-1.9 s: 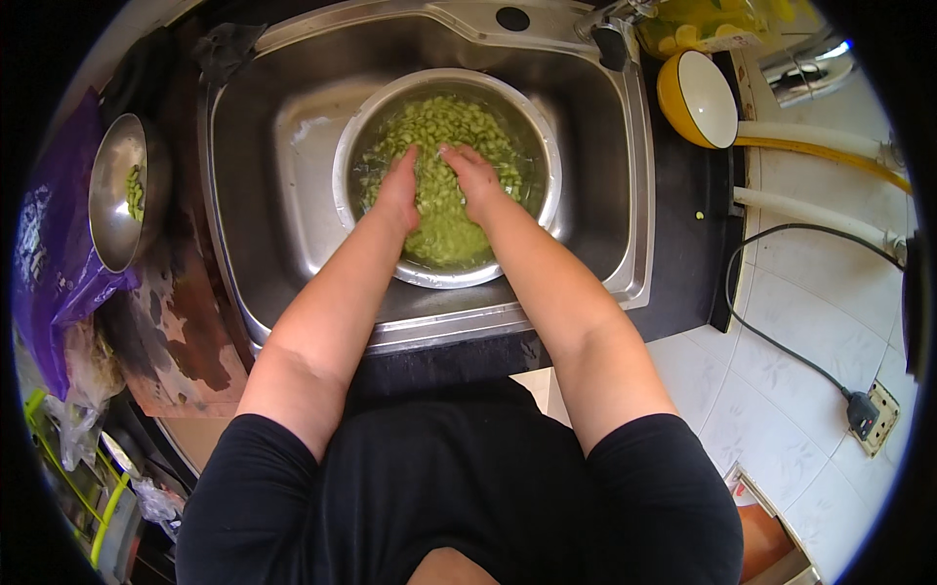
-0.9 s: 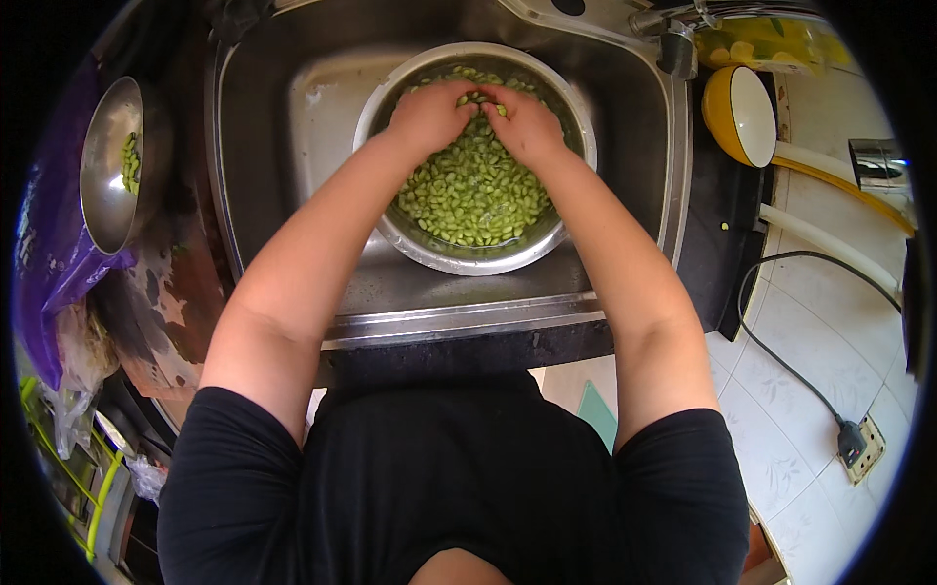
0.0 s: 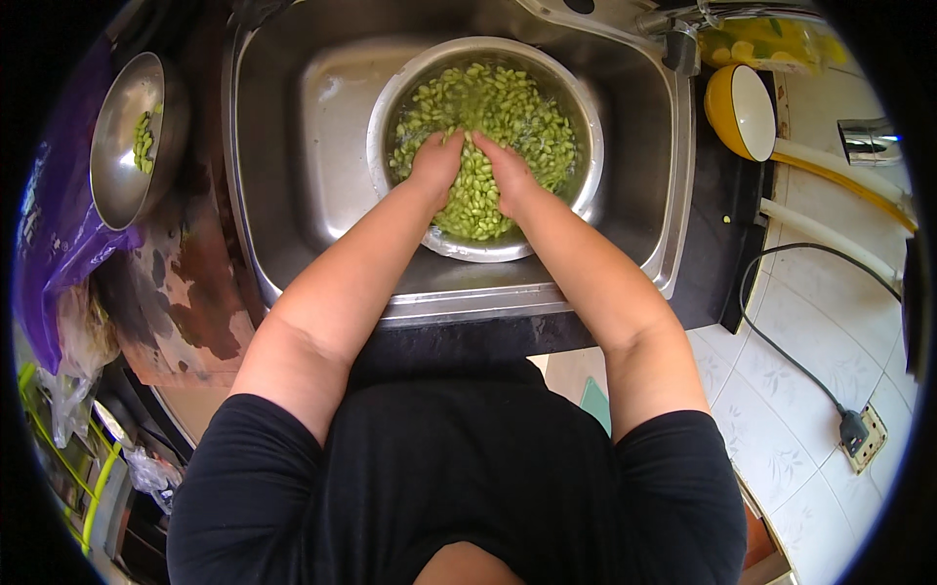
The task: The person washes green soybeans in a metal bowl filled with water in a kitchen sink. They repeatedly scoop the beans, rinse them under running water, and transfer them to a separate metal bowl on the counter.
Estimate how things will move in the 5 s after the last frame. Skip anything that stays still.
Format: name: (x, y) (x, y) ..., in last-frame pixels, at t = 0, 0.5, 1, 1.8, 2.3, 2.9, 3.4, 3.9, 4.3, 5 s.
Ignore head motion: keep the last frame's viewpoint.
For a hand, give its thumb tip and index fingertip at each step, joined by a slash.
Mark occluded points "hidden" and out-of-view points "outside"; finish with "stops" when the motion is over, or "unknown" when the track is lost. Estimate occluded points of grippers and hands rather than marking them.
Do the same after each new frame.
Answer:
green soybeans: (473, 173) (489, 164) (507, 162) (489, 154) (487, 157) (483, 151) (481, 141) (478, 156) (460, 155) (490, 149)
left hand: (463, 130)/(453, 133) (458, 122)/(466, 126) (439, 130)/(493, 123) (433, 129)/(413, 114) (444, 155)/(458, 163) (459, 145)/(476, 149) (447, 139)/(449, 132) (428, 147)/(437, 147) (435, 140)/(460, 135) (453, 136)/(434, 122)
right hand: (478, 133)/(492, 148) (518, 130)/(507, 134) (558, 136)/(532, 124) (506, 97)/(518, 70) (515, 135)/(522, 138) (468, 155)/(482, 140) (507, 105)/(506, 97) (470, 112)/(472, 108) (450, 157)/(451, 147) (501, 101)/(496, 79)

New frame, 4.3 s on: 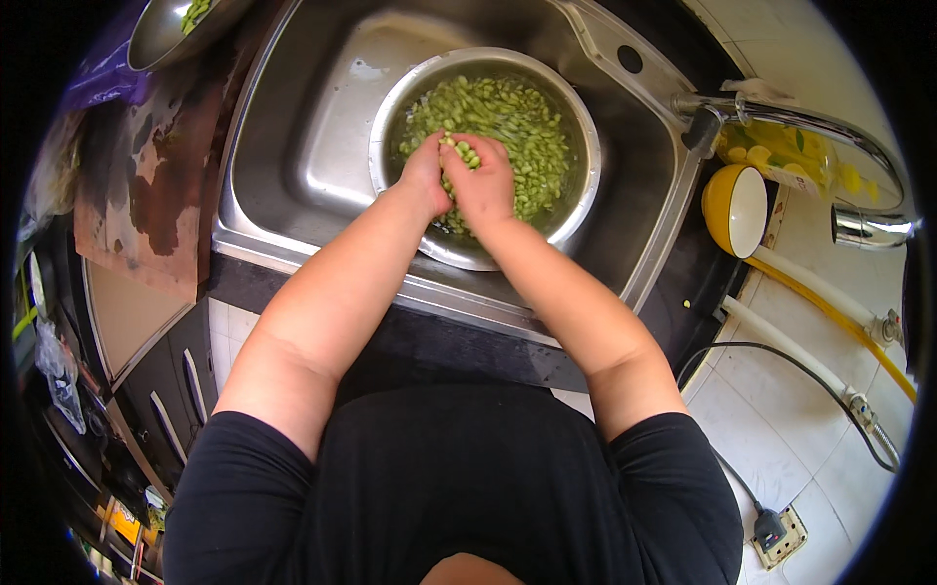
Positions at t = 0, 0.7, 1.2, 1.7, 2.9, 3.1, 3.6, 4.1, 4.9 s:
green soybeans: (460, 155) (489, 160) (485, 170) (489, 150) (493, 158) (490, 161) (490, 171) (491, 169) (492, 192)
small pale soybean scraps: hidden hidden hidden hidden (530, 149) (515, 146) (510, 155) (531, 166) hidden
left hand: (443, 132)/(468, 138) (461, 134)/(449, 116) (459, 126)/(464, 125) (459, 114)/(487, 115) (497, 131)/(508, 121) (498, 136)/(509, 126) (500, 141)/(514, 134) (503, 145)/(513, 136) (507, 165)/(521, 167)
right hand: (451, 150)/(455, 142) (521, 119)/(524, 99) (501, 124)/(491, 132) (515, 126)/(500, 124) (532, 159)/(534, 149) (518, 160)/(522, 148) (518, 166)/(523, 155) (537, 174)/(546, 164) (538, 193)/(538, 185)

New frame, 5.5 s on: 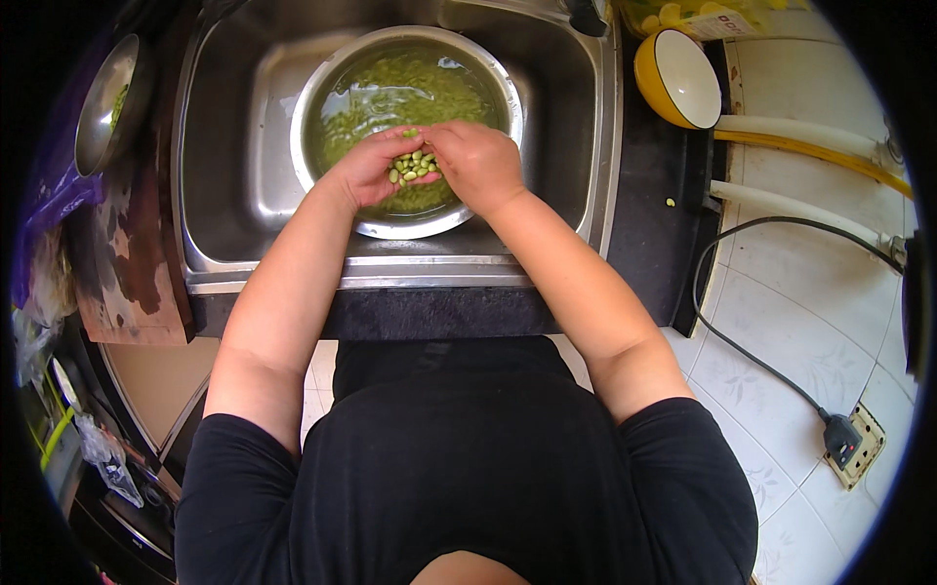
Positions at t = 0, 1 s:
green soybeans: (413, 165) (411, 140)
left hand: (420, 136)/(436, 131) (381, 125)/(359, 101)
right hand: (440, 148)/(429, 136) (457, 136)/(455, 133)

